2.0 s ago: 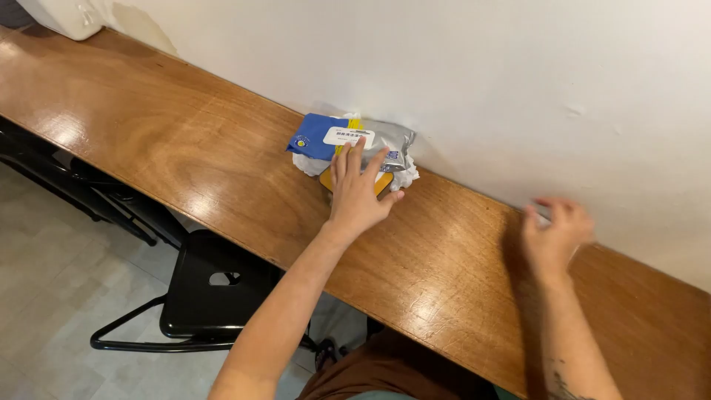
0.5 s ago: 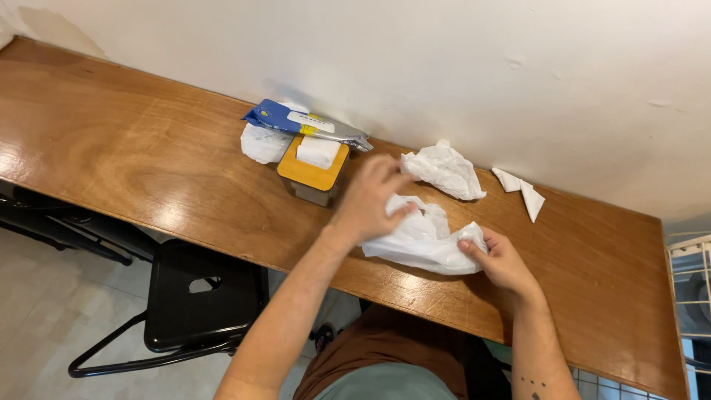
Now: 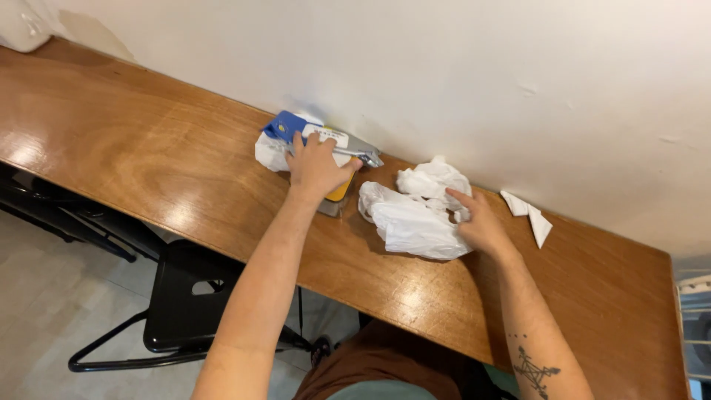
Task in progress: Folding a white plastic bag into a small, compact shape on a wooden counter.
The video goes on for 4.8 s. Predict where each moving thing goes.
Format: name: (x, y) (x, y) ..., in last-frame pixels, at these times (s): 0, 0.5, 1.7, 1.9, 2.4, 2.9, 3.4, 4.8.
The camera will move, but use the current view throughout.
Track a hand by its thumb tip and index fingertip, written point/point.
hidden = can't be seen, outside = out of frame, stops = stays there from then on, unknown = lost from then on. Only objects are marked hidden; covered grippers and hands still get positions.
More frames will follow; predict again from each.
white plastic bag with green print: (413, 224) (379, 217) (364, 219) (361, 210) (368, 214) (402, 268) (457, 304) (495, 302)
blue and silver wet wipes pack: (322, 139) (308, 132) (317, 133) (335, 94) (348, 93) (337, 136) (345, 138) (345, 138)
crumpled white plastic bag: (433, 180) (390, 158) (381, 180) stops
crumpled white plastic bag: (272, 151) (272, 151) (263, 133) (234, 97) (347, 140) hidden hidden hidden
left hand: (359, 164)/(336, 144) (311, 133)/(316, 140) (251, 160)/(254, 150) (224, 141)/(217, 126) (351, 152)/(341, 138) (346, 198)/(301, 136) (425, 271)/(426, 268) (369, 340)/(376, 312)
right hand: (466, 231)/(447, 191) (418, 201)/(406, 169) (368, 151)/(349, 136) (376, 125)/(373, 116) (392, 140)/(379, 111) (374, 180)/(371, 142) (478, 167)/(462, 176) (643, 303)/(632, 293)

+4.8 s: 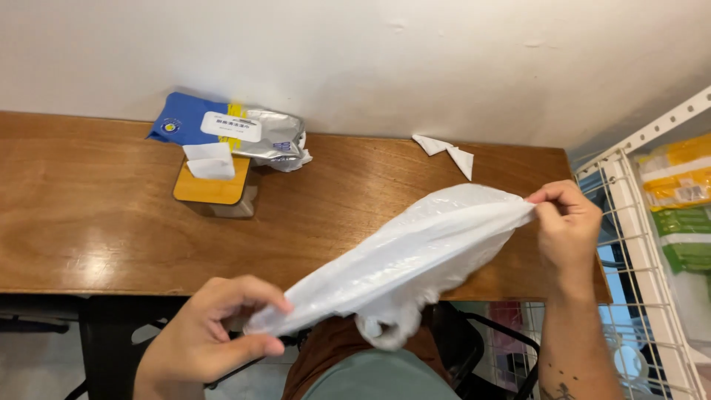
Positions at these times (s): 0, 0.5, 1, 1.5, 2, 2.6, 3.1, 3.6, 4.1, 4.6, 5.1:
white plastic bag with green print: (411, 256) (421, 207) (417, 212) (369, 179) (345, 177) (330, 185) (335, 184) (341, 178) (344, 184) (338, 201) (376, 203)
left hand: (286, 346)/(286, 314) (329, 292)/(326, 301) (262, 302)/(264, 292) (284, 259)/(281, 256) (323, 289)/(334, 289) (336, 291)/(335, 299) (355, 281)/(353, 276) (348, 274)/(340, 278) (373, 292)/(349, 240) (286, 298)/(278, 265) (229, 252)/(214, 234)
right hand: (542, 208)/(531, 202) (507, 215)/(525, 227) (537, 197)/(537, 191) (447, 239)/(451, 206) (336, 288)/(335, 283) (346, 290)/(352, 297) (356, 277)/(358, 282) (379, 270)/(379, 277) (363, 287)/(358, 287) (411, 182)/(404, 171) (464, 212)/(477, 204)

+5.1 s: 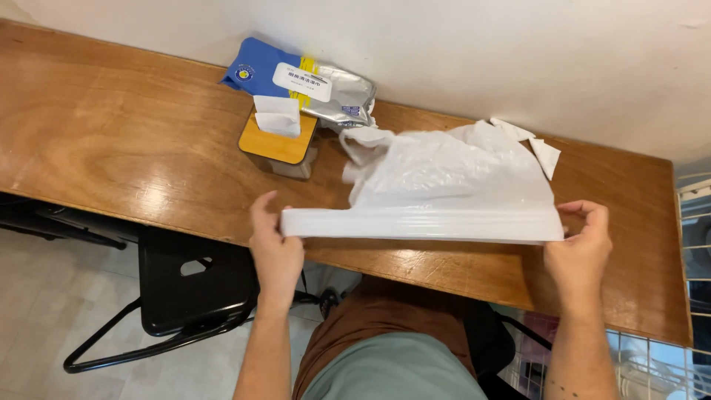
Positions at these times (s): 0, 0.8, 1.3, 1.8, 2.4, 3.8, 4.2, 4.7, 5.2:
white plastic bag with green print: (450, 189) (463, 210) (462, 213) (469, 211) (472, 227) (478, 219) (485, 212) (476, 222) (483, 212)
left hand: (289, 213)/(276, 193) (318, 240)/(306, 241) (313, 228)/(299, 223) (318, 233)/(316, 212) (323, 266)/(320, 263) (320, 215)/(314, 205) (326, 224)/(325, 212) (324, 234)/(323, 205) (385, 166)/(409, 137)
right hand: (547, 217)/(565, 210) (546, 267)/(546, 253) (557, 279)/(557, 267) (562, 267)/(566, 256) (571, 277)/(575, 265) (569, 285)/(569, 274) (569, 282)/(572, 271) (562, 291)/(566, 274) (567, 175)/(546, 138)

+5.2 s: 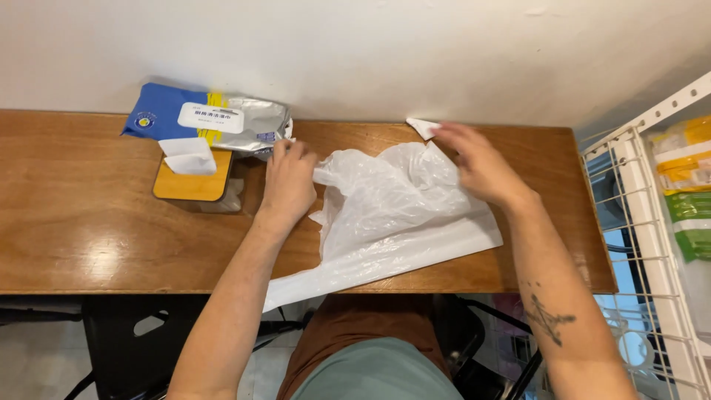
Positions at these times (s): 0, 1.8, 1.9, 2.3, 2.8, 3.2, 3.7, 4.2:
white plastic bag with green print: (400, 211) (242, 297) (316, 273) (377, 185) (384, 211) (389, 203) (386, 209) (410, 211)
left hand: (303, 186)/(318, 154) (157, 264)/(180, 260) (205, 269)/(208, 258) (267, 247)/(271, 235) (316, 269)/(322, 267) (331, 269)/(332, 265) (317, 269)/(308, 259) (326, 277)/(314, 268)

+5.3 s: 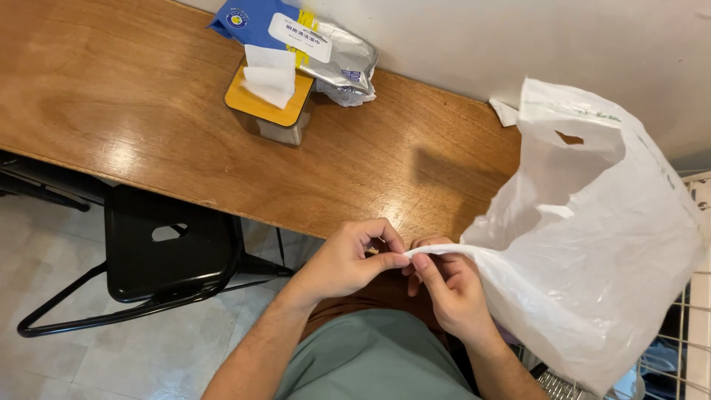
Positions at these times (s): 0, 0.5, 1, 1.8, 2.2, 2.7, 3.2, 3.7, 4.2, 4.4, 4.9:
white plastic bag with green print: (594, 244) (587, 260) (600, 262) (557, 263) (551, 246) (497, 222) (467, 218) (468, 177) (466, 177) (469, 176) (452, 168)
left hand: (410, 258)/(400, 260) (412, 265)/(413, 252) (409, 262)/(402, 256) (397, 235)/(395, 226) (399, 239)/(384, 241) (367, 215)/(354, 181) (327, 170)/(342, 171) (321, 178)/(333, 161) (313, 207)/(317, 171) (308, 192)/(308, 177) (312, 192)/(299, 201)
right hand: (419, 256)/(411, 257) (419, 262)/(416, 264) (423, 275)/(415, 266) (409, 268)/(410, 265) (418, 273)/(414, 278) (461, 293)/(479, 265) (480, 310)/(503, 279) (554, 247)/(565, 231) (557, 246)/(569, 242) (560, 245)/(573, 242) (489, 234)/(495, 204)

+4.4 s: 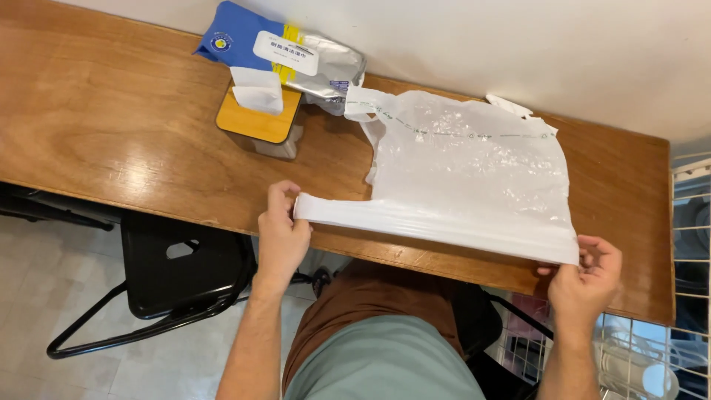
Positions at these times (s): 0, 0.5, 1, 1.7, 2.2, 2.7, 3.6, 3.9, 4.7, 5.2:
white plastic bag with green print: (467, 178) (445, 173) (444, 187) (420, 195) (427, 196) (425, 199) (457, 182) (458, 190) (474, 193) (446, 197)
left hand: (300, 208)/(300, 193) (302, 209)/(291, 219) (289, 254)/(286, 262) (291, 249)/(289, 247) (315, 239)/(306, 232) (284, 218)/(268, 205) (283, 217)/(288, 191) (317, 264)/(308, 199) (394, 163)/(383, 118) (357, 228)/(385, 227)
right hand: (567, 244)/(579, 241) (483, 242)/(486, 210) (309, 251)/(323, 255) (334, 251)/(324, 218) (326, 238)/(306, 215) (401, 282)/(397, 250) (555, 253)/(557, 244) (536, 306)/(540, 258) (575, 197)/(570, 182) (573, 264)/(560, 257)

